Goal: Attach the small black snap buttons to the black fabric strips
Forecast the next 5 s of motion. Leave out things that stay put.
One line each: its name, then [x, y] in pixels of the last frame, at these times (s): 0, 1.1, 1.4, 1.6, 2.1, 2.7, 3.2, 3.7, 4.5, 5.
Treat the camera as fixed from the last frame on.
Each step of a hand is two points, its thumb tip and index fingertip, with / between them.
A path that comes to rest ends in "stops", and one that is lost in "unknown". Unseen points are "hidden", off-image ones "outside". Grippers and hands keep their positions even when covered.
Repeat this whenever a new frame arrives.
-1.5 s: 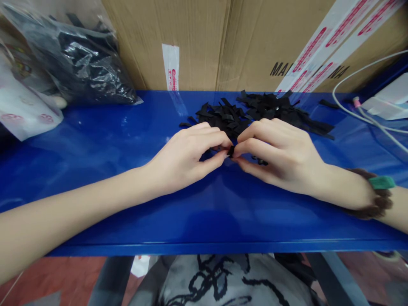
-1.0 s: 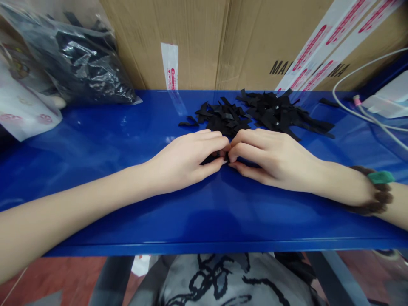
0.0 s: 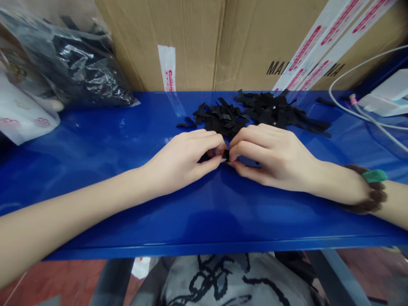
left hand: [221, 158]/[218, 161] [224, 160]/[218, 162] [223, 158]/[218, 162] [222, 160]/[218, 163] [221, 158]/[219, 162] [219, 156]/[222, 158] [220, 156]/[221, 155] [223, 151]/[222, 153] [224, 153]/[225, 157] [225, 156]/[221, 159]
right hand: [235, 162]/[235, 160] [234, 161]/[234, 161] [233, 163]/[234, 163] [233, 163]/[233, 163] [233, 163]/[235, 163] [235, 162]/[236, 163] [235, 161]/[237, 163] [240, 177]/[239, 174] [234, 156]/[238, 155] [236, 155]/[234, 151]

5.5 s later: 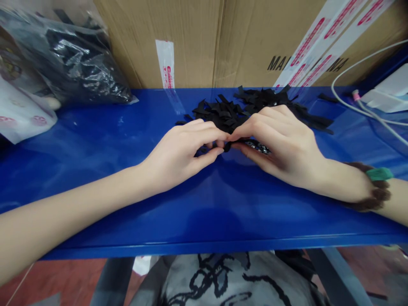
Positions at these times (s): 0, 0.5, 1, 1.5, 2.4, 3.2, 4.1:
black fabric strip: [227, 145] [228, 149] [224, 149] [224, 152] [229, 150] [236, 138] [229, 145]
left hand: [220, 149]/[228, 150] [220, 150]/[223, 154] [229, 156]/[227, 147] [227, 156]/[223, 156] [226, 153]/[223, 155] [228, 146]/[224, 148] [226, 148]/[222, 148]
right hand: [242, 144]/[231, 142] [241, 147]/[237, 147] [238, 151]/[238, 150] [234, 155]/[237, 154] [237, 160]/[236, 158] [266, 132]/[241, 130] [238, 147]/[237, 147]

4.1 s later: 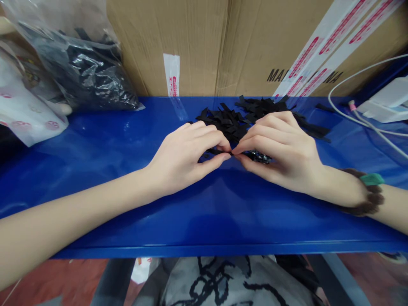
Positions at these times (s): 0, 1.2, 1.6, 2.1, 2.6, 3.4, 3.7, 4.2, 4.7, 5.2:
black fabric strip: [231, 153] [231, 156] [230, 157] stops
right hand: [239, 155]/[238, 155] [239, 158]/[239, 158] [238, 161]/[238, 161] [237, 164]/[236, 164] [237, 164]/[237, 163] stops

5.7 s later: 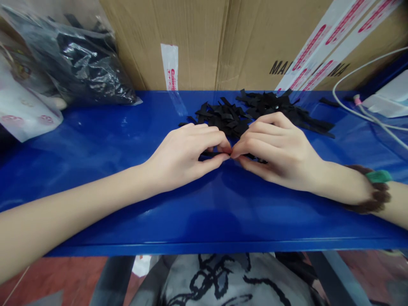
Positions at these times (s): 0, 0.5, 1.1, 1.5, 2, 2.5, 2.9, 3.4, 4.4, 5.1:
black fabric strip: [228, 154] [226, 157] [228, 157] [230, 152] [230, 144] [229, 148] [227, 149] [224, 153] [230, 153] [241, 152]
left hand: [226, 157]/[224, 156] [224, 157]/[222, 159] [224, 157]/[221, 159] [225, 154]/[221, 156] [222, 154]/[222, 147] [221, 153]/[217, 153] [222, 153]/[220, 150] [213, 149]/[216, 146] [224, 147]/[225, 151] [229, 150]/[230, 157]
right hand: [238, 156]/[238, 157] [237, 160]/[236, 160] [237, 161]/[236, 160] [237, 155]/[238, 153] [244, 144]/[245, 145] [241, 148]/[241, 148] [240, 150]/[240, 150] [239, 156]/[239, 155] stops

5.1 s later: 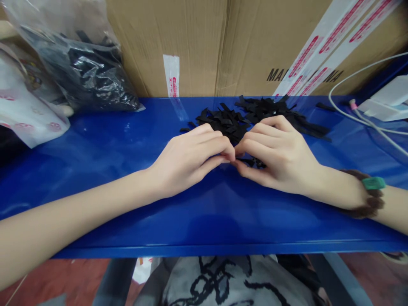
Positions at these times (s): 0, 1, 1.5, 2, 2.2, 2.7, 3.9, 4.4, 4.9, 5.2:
black fabric strip: [238, 157] [284, 103] hidden hidden hidden hidden hidden hidden hidden hidden
left hand: [228, 156]/[228, 162] [213, 148]/[218, 134] [211, 147]/[211, 148] [214, 149]/[212, 149] [217, 149]/[216, 143] [220, 146]/[219, 134] [216, 149]/[215, 148] stops
right hand: [235, 159]/[239, 159] [277, 105]/[286, 110] [255, 127]/[261, 119] [236, 155]/[226, 142] [234, 158]/[226, 142] [238, 141]/[226, 122] [236, 150]/[225, 134] [236, 154]/[226, 134] stops

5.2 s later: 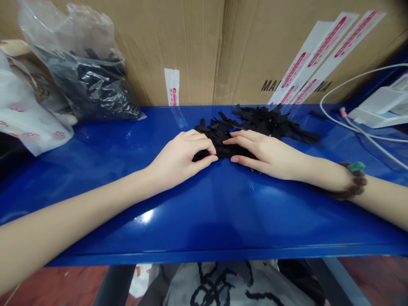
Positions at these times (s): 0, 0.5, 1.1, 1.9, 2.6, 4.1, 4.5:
black fabric strip: hidden hidden hidden hidden hidden [235, 153] [243, 165]
left hand: [216, 157]/[213, 158] [217, 160]/[216, 161] [216, 162]/[216, 162] [217, 161]/[217, 162] [219, 163]/[215, 163] [224, 160]/[220, 154] [227, 167]/[234, 151]
right hand: [233, 161]/[223, 143] [233, 161]/[224, 143] [233, 160]/[224, 143] [233, 160]/[224, 143] [236, 156]/[227, 148] [253, 145]/[235, 145] [247, 165]/[231, 160]

